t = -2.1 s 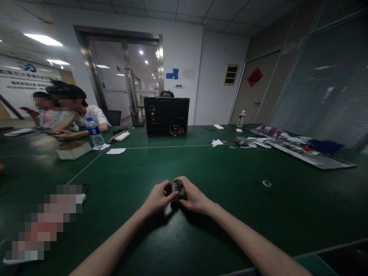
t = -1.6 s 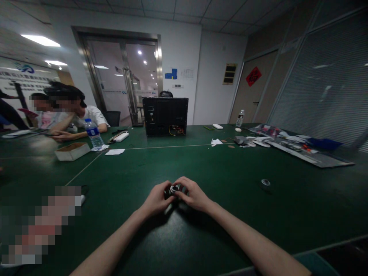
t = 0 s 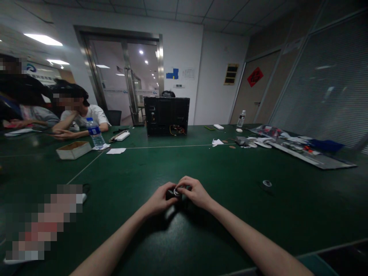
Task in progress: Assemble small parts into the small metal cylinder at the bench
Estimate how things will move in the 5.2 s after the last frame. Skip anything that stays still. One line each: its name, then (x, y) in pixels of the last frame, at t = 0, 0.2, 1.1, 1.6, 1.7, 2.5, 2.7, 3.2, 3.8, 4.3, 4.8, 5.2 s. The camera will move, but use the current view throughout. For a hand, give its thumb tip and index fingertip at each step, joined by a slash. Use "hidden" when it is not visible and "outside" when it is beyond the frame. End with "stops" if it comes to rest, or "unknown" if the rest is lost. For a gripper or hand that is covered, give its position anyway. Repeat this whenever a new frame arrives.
larger silver metal cylinder: (177, 194) (177, 194) (176, 194) (176, 195) (176, 196) (176, 194) (176, 194) (175, 194) (237, 187) (304, 212) stops
left hand: (179, 200)/(181, 191) (181, 203)/(180, 193) (176, 187)/(183, 194) (176, 192)/(184, 195) (179, 195)/(184, 194) (179, 202)/(179, 193) (179, 203)/(179, 193) (177, 212)/(178, 191) (178, 215)/(177, 189) stops
right hand: (178, 189)/(176, 191) (178, 189)/(177, 191) (181, 183)/(178, 185) (180, 184)/(178, 185) (180, 184)/(179, 185) (189, 193)/(185, 194) (188, 195)/(185, 195) (178, 202)/(175, 188) (233, 190)/(234, 184) (296, 209)/(306, 205) (296, 207)/(310, 204) (262, 192)/(274, 180)

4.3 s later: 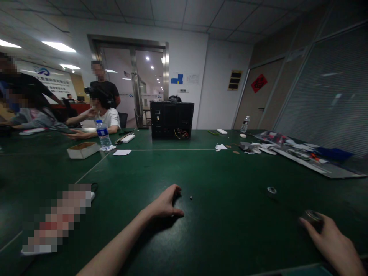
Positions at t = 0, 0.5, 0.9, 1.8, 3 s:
tiny metal part: (191, 198) (191, 198) (191, 198) (184, 193) (185, 192)
right hand: (303, 217)/(314, 214) (302, 214)/(317, 212) (267, 198)/(280, 186) (186, 194)/(184, 193) (187, 189)/(187, 194)

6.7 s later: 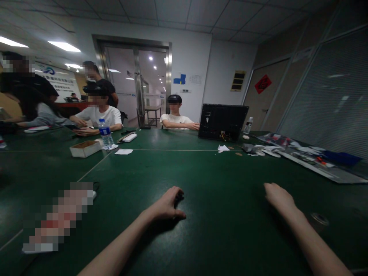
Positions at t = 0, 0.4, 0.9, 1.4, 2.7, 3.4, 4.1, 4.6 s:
small dark metal cylinder: (231, 193) (208, 192) (187, 198) (188, 197) stops
left hand: (186, 218)/(185, 196) (186, 219)/(184, 195) (184, 213)/(184, 196) (185, 208)/(186, 195) (185, 204)/(186, 193) (187, 207)/(188, 193) (188, 201)/(189, 193) (188, 202)/(189, 193)
right hand: (269, 195)/(265, 191) (211, 194)/(205, 186) (189, 206)/(179, 193) (186, 205)/(180, 190) (189, 208)/(184, 186) (190, 206)/(184, 189) stops

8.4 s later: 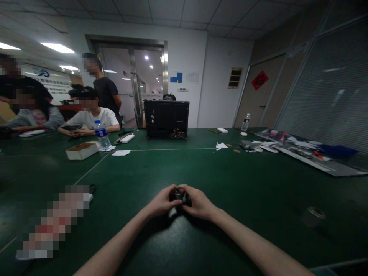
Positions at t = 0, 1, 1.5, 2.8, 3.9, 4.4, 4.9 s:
left hand: (182, 203)/(182, 194) (183, 197)/(184, 195) (180, 196)/(185, 194) (181, 196)/(184, 194) stops

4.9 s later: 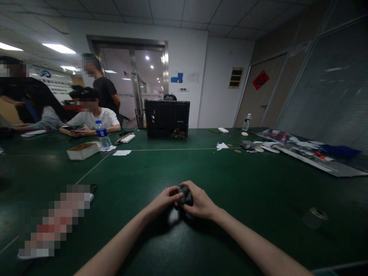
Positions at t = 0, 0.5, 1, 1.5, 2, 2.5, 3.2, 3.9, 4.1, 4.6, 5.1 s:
left hand: (184, 195)/(186, 195) (184, 195)/(186, 194) (184, 196)/(181, 195) (182, 195)/(185, 196) (185, 196)/(189, 196) (184, 196)/(184, 193) (183, 197)/(188, 193) (182, 195)/(184, 190) (182, 195)/(185, 191) (183, 197)/(183, 188) (181, 201)/(182, 193)
right hand: (183, 206)/(181, 187) (183, 207)/(180, 190) (184, 205)/(181, 189) (184, 206)/(181, 189) (184, 207)/(180, 191) (186, 204)/(181, 190) (186, 205)/(181, 191) (184, 204)/(182, 188) (183, 204)/(182, 187) (186, 202)/(179, 187) (186, 198)/(180, 193)

